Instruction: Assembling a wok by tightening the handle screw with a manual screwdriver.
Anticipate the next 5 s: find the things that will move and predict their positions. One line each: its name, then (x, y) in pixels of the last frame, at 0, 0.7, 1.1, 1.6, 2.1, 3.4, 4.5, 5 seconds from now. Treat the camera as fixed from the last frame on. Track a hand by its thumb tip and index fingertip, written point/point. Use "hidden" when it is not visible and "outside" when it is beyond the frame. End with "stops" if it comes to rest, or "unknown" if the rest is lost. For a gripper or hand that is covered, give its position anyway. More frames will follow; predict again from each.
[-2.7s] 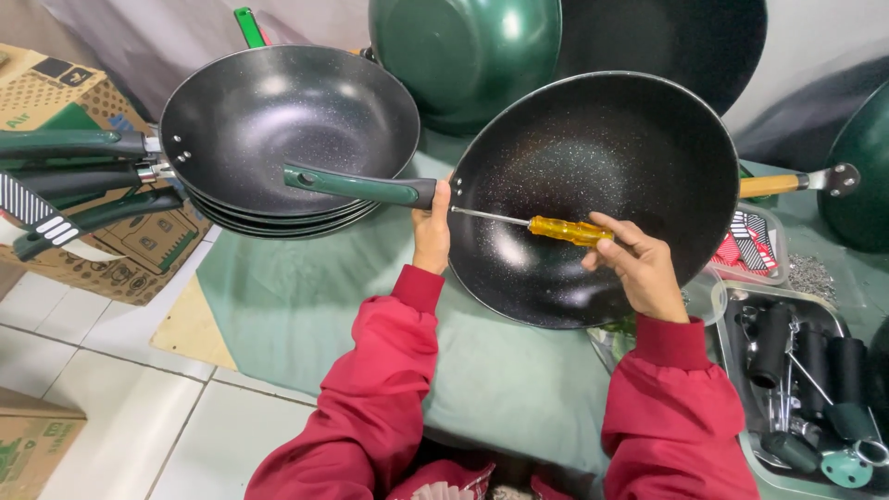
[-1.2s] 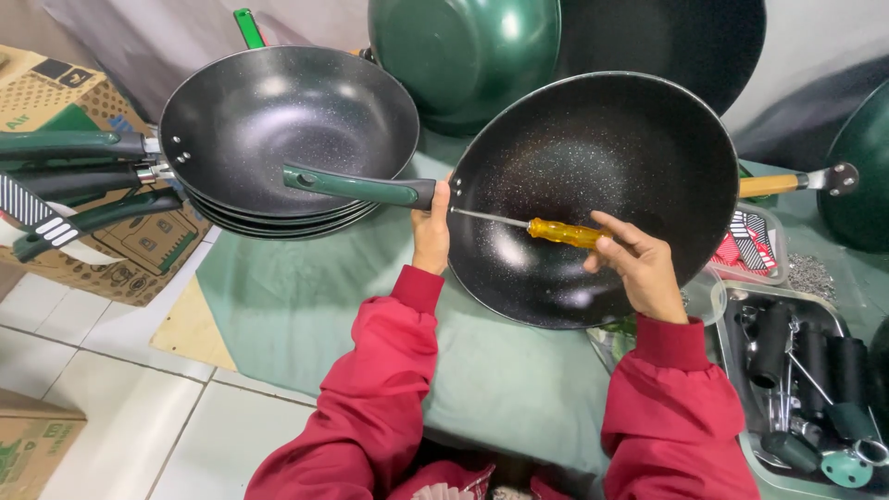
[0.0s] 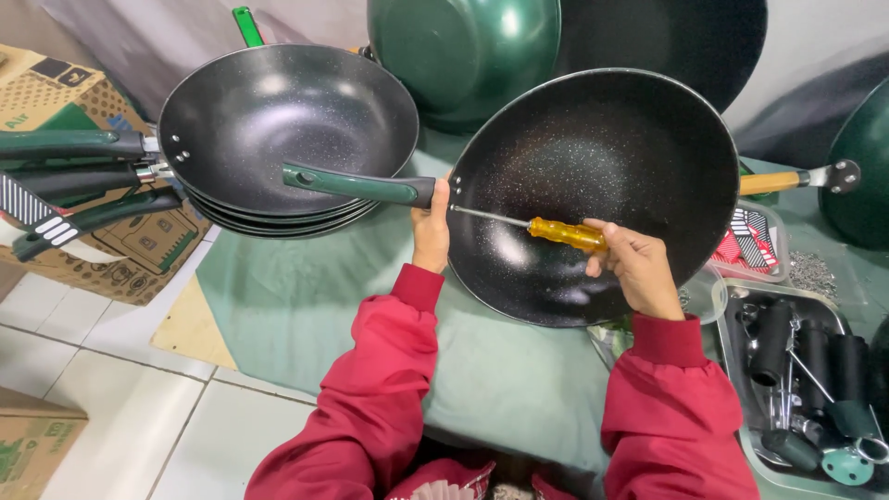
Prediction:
right hand: (607, 229)/(590, 222) (605, 230)/(591, 218) (597, 244)/(598, 209) (607, 230)/(597, 216) (600, 246)/(601, 211) (600, 248)/(583, 231) (596, 240)/(581, 225) (594, 248)/(590, 220)

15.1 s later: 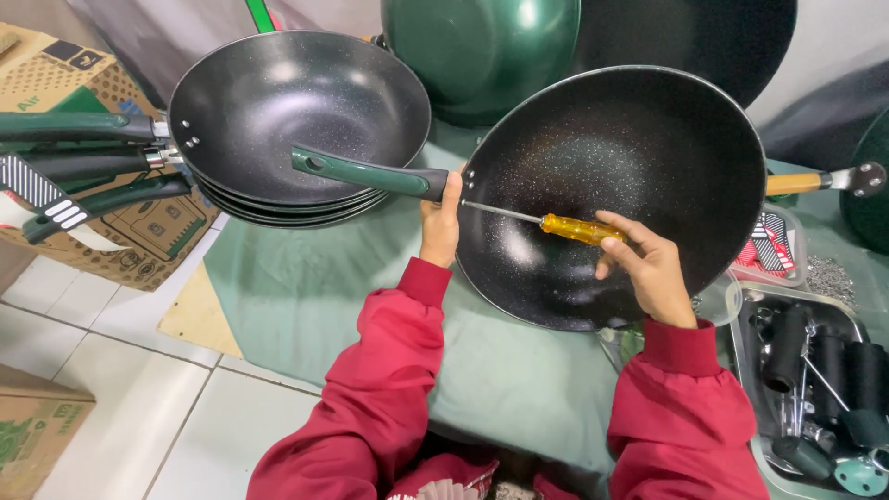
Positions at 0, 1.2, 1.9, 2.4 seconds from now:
right hand: (607, 242)/(603, 214) (605, 244)/(593, 227) (595, 247)/(586, 225) (587, 251)/(580, 228)

